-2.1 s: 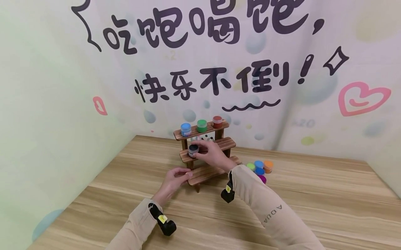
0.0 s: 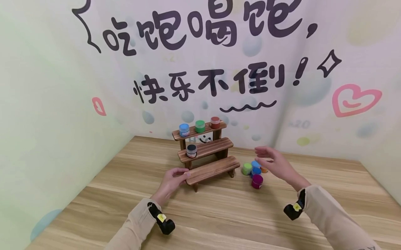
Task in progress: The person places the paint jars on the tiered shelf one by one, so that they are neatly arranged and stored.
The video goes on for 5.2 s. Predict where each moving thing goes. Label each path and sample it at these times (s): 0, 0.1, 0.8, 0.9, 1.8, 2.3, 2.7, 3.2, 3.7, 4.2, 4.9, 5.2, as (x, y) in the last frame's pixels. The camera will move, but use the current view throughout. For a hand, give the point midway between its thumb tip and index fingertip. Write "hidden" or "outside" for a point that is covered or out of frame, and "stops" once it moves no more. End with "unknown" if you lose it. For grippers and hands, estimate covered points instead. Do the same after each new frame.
orange paint jar: (264, 169) (264, 169) (264, 169) (264, 169) (267, 171) (268, 171) (274, 163) (256, 158) (229, 151) (216, 146) (207, 145) (207, 145)
right hand: (254, 153) (259, 152) (265, 160) (264, 161) (264, 167) (265, 168) (271, 161) (253, 156) (226, 148) (213, 142) (206, 142) (211, 141)

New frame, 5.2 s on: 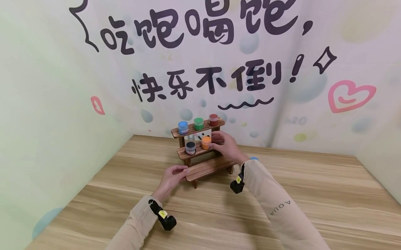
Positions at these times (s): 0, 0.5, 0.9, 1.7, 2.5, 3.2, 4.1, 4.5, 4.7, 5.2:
purple paint jar: (255, 178) (255, 178) (255, 178) (255, 178) (255, 179) (246, 166) (222, 139) stops
right hand: (210, 139) (228, 138) (248, 155) (253, 174) (253, 177) (244, 163) (221, 136) (218, 136) (219, 136) (222, 136)

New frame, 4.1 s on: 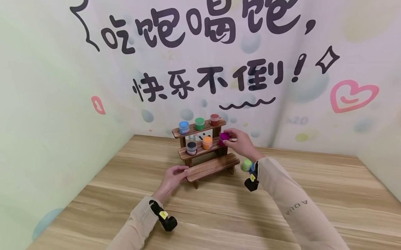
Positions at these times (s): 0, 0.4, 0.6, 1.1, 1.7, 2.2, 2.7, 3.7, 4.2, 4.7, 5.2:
dark blue paint jar: (256, 169) (256, 169) (256, 169) (256, 169) (256, 169) (256, 169) (256, 169) (256, 171) (257, 169) (240, 166) (211, 166)
right hand: (222, 136) (220, 136) (220, 136) (223, 136) (241, 143) (255, 154) (256, 165) (255, 170) (255, 167) (238, 165) (210, 164)

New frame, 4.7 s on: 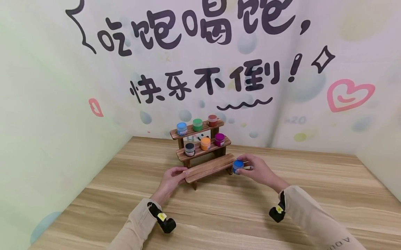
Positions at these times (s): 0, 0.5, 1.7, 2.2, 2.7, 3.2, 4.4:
dark blue paint jar: (238, 167) (209, 167) (198, 170) stops
right hand: (236, 165) (208, 165) (196, 169) (202, 168) (224, 166) (248, 156) (253, 160)

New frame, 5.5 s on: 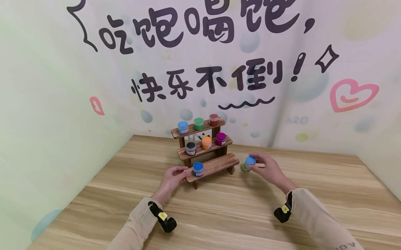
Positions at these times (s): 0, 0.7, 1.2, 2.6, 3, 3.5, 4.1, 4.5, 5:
light blue paint jar: (250, 162) (220, 164) (212, 164) stops
lime green paint jar: (244, 167) (244, 167) (244, 167) (244, 167) (244, 167) (246, 166) (246, 166) (250, 165) (250, 159)
right hand: (248, 161) (218, 162) (211, 161) (232, 155) (246, 155) (247, 160) (245, 163) (249, 160) (248, 156)

